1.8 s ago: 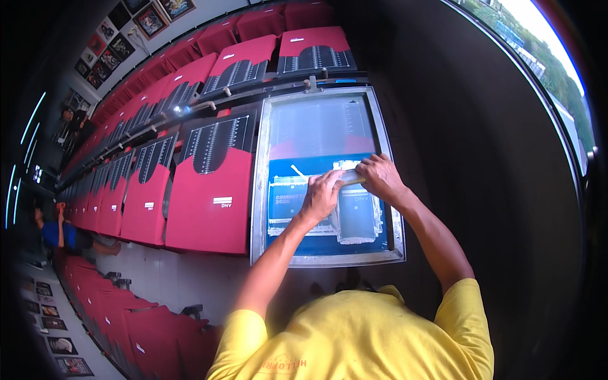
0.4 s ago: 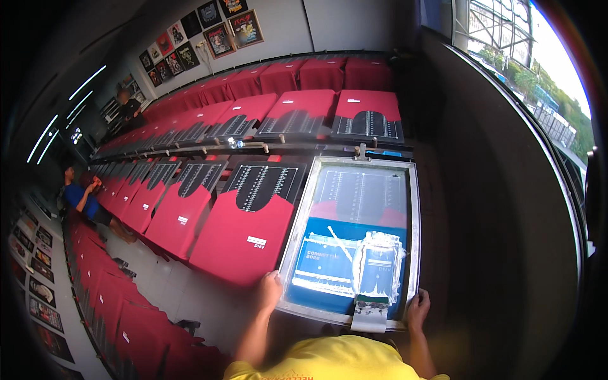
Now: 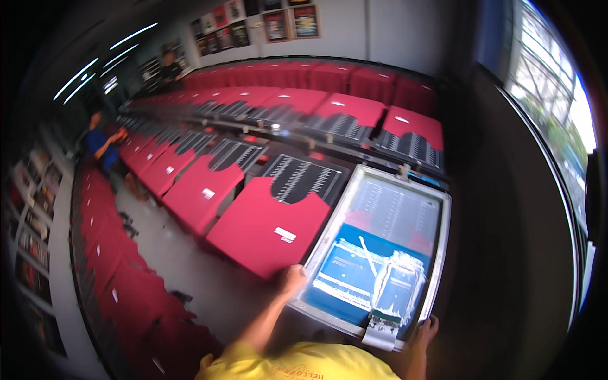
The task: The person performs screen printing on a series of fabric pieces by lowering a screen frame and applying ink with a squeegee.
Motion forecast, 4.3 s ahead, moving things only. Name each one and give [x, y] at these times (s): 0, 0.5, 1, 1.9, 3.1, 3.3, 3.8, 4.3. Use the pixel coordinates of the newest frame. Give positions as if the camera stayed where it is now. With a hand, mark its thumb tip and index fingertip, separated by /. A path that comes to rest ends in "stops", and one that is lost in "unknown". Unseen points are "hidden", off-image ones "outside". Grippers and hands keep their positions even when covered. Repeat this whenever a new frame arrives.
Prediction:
metal screen printing frame with blue mesh: [378, 249] [374, 246] [300, 251] [189, 336] stops
metal-handled squeegee with green blade: [382, 330] [382, 330] [382, 330] [382, 330] [382, 330] [382, 330] [382, 330] [253, 293]
left hand: [302, 269]/[302, 272] [303, 267]/[300, 268] [241, 317]/[243, 319] outside outside outside outside [279, 342]/[279, 338]
right hand: [428, 320]/[426, 316] [427, 308]/[422, 311] [399, 280]/[396, 281] [231, 253]/[241, 254] [218, 263]/[220, 266] [219, 260]/[222, 264] [219, 262]/[220, 263] [268, 283]/[249, 289]

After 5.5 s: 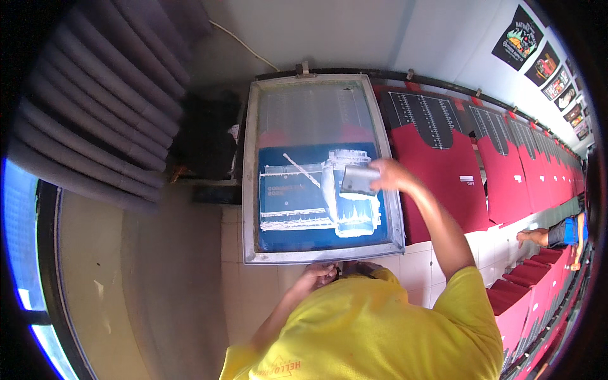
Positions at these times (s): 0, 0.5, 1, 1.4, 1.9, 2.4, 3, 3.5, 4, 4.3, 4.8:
metal screen printing frame with blue mesh: [318, 163] [318, 163] [318, 163] [318, 163] [318, 163] [322, 158] [441, 158] [488, 167] [478, 161] [469, 161] [516, 165]
metal-handled squeegee with green blade: [360, 180] [358, 232] [349, 163] [348, 239] [335, 242] [405, 252] [405, 252] [405, 252] [405, 252] [405, 252] [437, 252]
left hand: [331, 266]/[336, 268] [343, 245]/[346, 228] [336, 165]/[343, 160] [336, 250]/[346, 235] [313, 251]/[312, 238] [236, 214]/[238, 224] [358, 269]/[346, 278] [445, 280]/[425, 300] [404, 269]/[394, 274] [372, 265]/[360, 270] [488, 270]/[485, 261]
right hand: [372, 189]/[370, 176] [373, 242]/[369, 227] [367, 172]/[362, 161] [369, 241]/[364, 231] [371, 244]/[378, 224] [391, 211]/[392, 204] [483, 220]/[482, 211] [496, 216]/[493, 209] [491, 211]/[488, 203] [488, 211]/[485, 204] [502, 265]/[503, 243]

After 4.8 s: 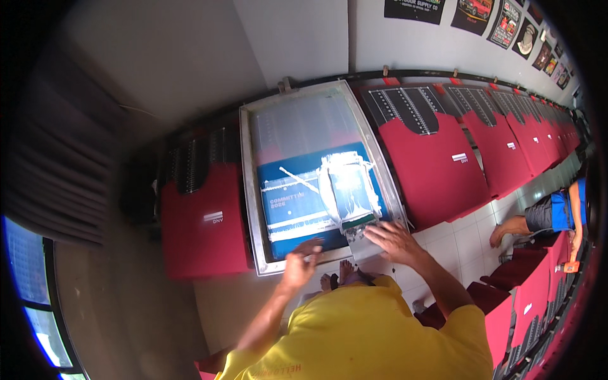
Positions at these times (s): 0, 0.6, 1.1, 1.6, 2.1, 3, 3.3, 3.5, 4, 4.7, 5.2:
metal-handled squeegee with green blade: [365, 240] [356, 213] [354, 217] [355, 239] [357, 239] [357, 239] [357, 239] [357, 239] [357, 239] [356, 233] [351, 202]
left hand: [318, 250]/[321, 243] [338, 224]/[341, 212] [339, 231]/[345, 213] [336, 254]/[331, 236] [248, 229]/[251, 236] [260, 227]/[265, 232] [261, 224]/[265, 229] [260, 223]/[264, 226] [264, 225]/[265, 226] [336, 245]/[341, 231] [340, 211]/[340, 201]
right hand: [380, 253]/[368, 231] [367, 216]/[361, 205] [368, 222]/[361, 211] [366, 243]/[369, 223] [394, 204]/[394, 198] [409, 206]/[407, 196] [407, 200]/[406, 193] [409, 201]/[407, 193] [407, 201]/[406, 194] [370, 242]/[362, 223] [366, 207]/[360, 194]

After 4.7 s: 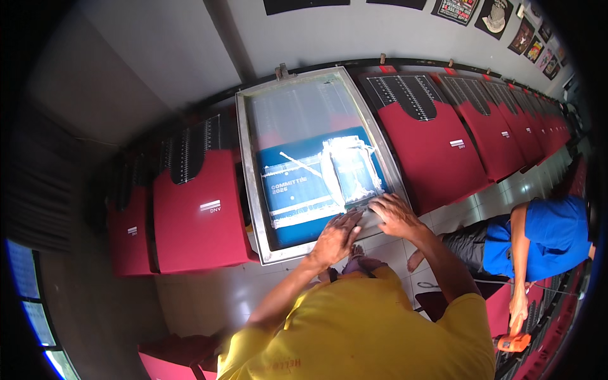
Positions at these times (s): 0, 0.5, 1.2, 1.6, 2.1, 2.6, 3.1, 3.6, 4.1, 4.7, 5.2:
metal-handled squeegee with green blade: [366, 218] [354, 188] [365, 222] stops
left hand: [355, 230]/[356, 214] [350, 196]/[349, 185] [360, 247]/[359, 229] [280, 218]/[264, 211] [243, 220]/[247, 230] [260, 219]/[264, 221] [259, 217]/[257, 217] [269, 217]/[265, 214] stops
right hand: [379, 225]/[370, 207] [367, 192]/[361, 180] [373, 240]/[369, 218] [394, 190]/[398, 176] [396, 188]/[394, 181] [412, 188]/[410, 180] [413, 186]/[410, 177] [419, 189]/[418, 180] stops

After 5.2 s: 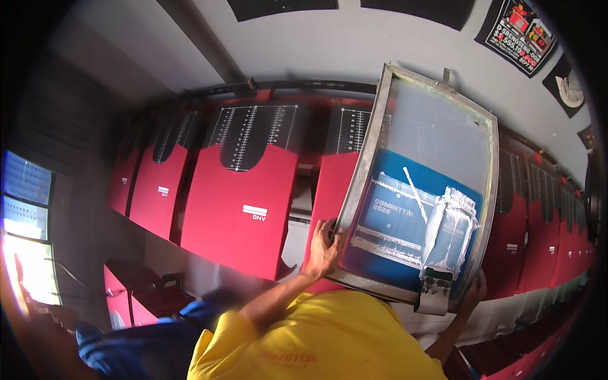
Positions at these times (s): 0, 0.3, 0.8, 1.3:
left hand: [343, 231]/[333, 220] [343, 229]/[333, 221] [329, 237]/[325, 236] [325, 236]/[323, 240]
right hand: [476, 278]/[479, 269] [477, 276]/[480, 267] [473, 273]/[474, 262] [473, 262]/[473, 254]

